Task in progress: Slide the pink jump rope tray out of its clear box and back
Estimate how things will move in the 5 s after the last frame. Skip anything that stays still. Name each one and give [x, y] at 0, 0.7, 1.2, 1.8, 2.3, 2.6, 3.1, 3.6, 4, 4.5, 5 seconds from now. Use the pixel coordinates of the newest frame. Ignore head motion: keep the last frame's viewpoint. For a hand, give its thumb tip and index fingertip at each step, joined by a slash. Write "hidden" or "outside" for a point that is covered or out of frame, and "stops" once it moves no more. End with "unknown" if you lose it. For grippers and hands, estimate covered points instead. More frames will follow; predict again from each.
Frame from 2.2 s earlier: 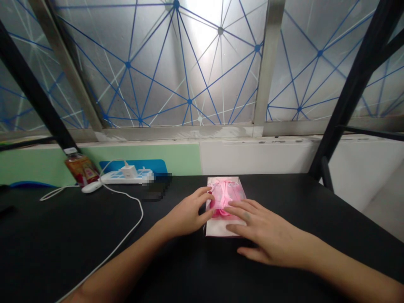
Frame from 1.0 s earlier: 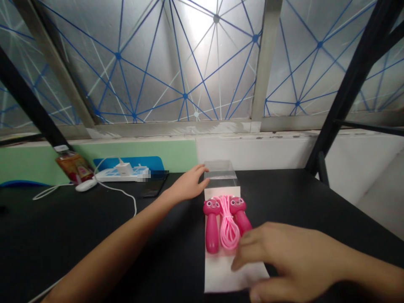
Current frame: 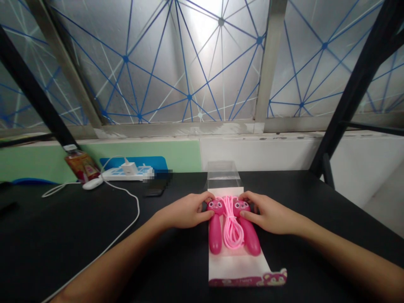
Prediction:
pink jump rope: [232, 223] [230, 223] [231, 224] [230, 222] [226, 214] [227, 209] [225, 218] stops
white and pink cardboard tray: [235, 253] [232, 254] [233, 252] [233, 252] [221, 253] [225, 245] [221, 264] [221, 265] [221, 261] stops
left hand: [216, 213]/[218, 204] [214, 213]/[215, 204] [215, 213]/[217, 204] [214, 212]/[216, 202] [215, 209]/[219, 197] [210, 187]/[212, 182] [211, 187]/[213, 172] [209, 192]/[211, 184] [208, 192]/[212, 187] [208, 190]/[210, 181] [207, 190]/[210, 182]
right hand: [241, 214]/[238, 206] [239, 211]/[234, 203] [242, 216]/[234, 207] [238, 209]/[234, 201] [224, 254]/[213, 226] [228, 238]/[218, 219] [230, 262]/[217, 238] [228, 266]/[217, 238] [228, 261]/[218, 234] [228, 257]/[219, 233] [228, 256]/[218, 234]

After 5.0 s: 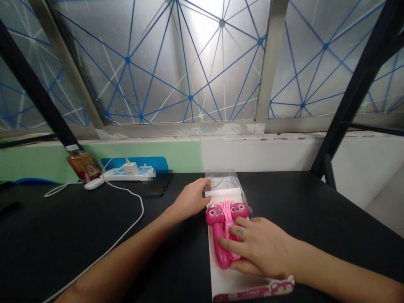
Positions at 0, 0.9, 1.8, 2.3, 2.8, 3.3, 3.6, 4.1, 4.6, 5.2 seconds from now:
pink jump rope: [227, 226] [233, 205] [228, 197] [228, 196] [227, 193] stops
white and pink cardboard tray: [224, 273] [223, 239] [224, 218] [226, 217] [228, 210] stops
clear plastic box: [225, 185] [230, 190] [229, 194] [228, 195] [227, 200] stops
left hand: [209, 197]/[212, 189] [212, 204]/[220, 201] [217, 212]/[218, 203] [215, 208]/[218, 203] [214, 213]/[217, 206] [209, 214]/[215, 209] [210, 212]/[215, 208] [210, 212]/[216, 208] [215, 216]/[215, 207] [214, 214]/[219, 206]
right hand: [231, 269]/[221, 245] [233, 283]/[224, 255] [246, 240]/[231, 230] [243, 227]/[234, 216] [244, 217]/[241, 203] [250, 217]/[244, 209] [248, 215]/[240, 214] [243, 236]/[241, 221] [244, 212]/[240, 210] [244, 212]/[239, 208]

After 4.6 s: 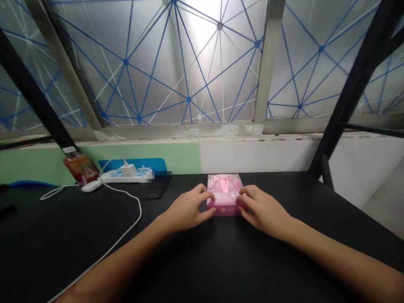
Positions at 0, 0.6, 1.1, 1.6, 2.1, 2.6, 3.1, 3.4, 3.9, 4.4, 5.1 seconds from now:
pink jump rope: [224, 188] [224, 188] [225, 189] [225, 189] [225, 188] [225, 189] [226, 189] [225, 196] [231, 198] [232, 210] [234, 227]
white and pink cardboard tray: [225, 208] [225, 209] [226, 209] [227, 209] [226, 209] [226, 209] [226, 209] [224, 216] [228, 226] [230, 238] [235, 260]
clear plastic box: [225, 194] [225, 194] [225, 194] [226, 194] [226, 194] [226, 194] [226, 194] [225, 189] [229, 184] [226, 176] [224, 178]
left hand: [214, 211]/[215, 203] [214, 210]/[219, 202] [214, 209]/[217, 208] [210, 210]/[216, 206] [211, 209]/[217, 205] [213, 204]/[217, 204] [214, 203]/[219, 202] [214, 205]/[219, 197] [218, 191]/[219, 189] [216, 187]/[218, 181] [220, 216]/[218, 204]
right hand: [243, 207]/[239, 205] [243, 207]/[238, 204] [243, 209]/[238, 208] [245, 210]/[237, 205] [243, 206]/[239, 203] [242, 211]/[239, 202] [244, 205]/[239, 203] [244, 236]/[230, 207] [247, 265]/[245, 272] unknown

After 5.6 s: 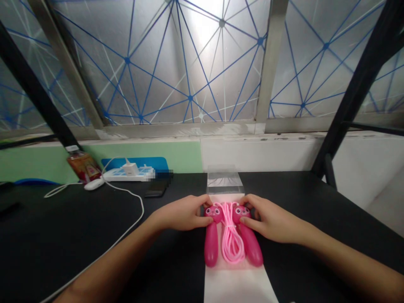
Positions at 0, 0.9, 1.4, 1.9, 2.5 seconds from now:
pink jump rope: [232, 233] [230, 221] [227, 226] [227, 226] [225, 207]
white and pink cardboard tray: [234, 268] [227, 263] [224, 274] [226, 273] [228, 238]
left hand: [214, 221]/[213, 211] [220, 213]/[220, 200] [212, 196]/[215, 188] [210, 199]/[217, 190] [208, 202]/[220, 195]
right hand: [243, 220]/[241, 212] [229, 258]/[214, 232] [231, 272]/[219, 248] [231, 272]/[219, 246] [226, 228]/[221, 212]

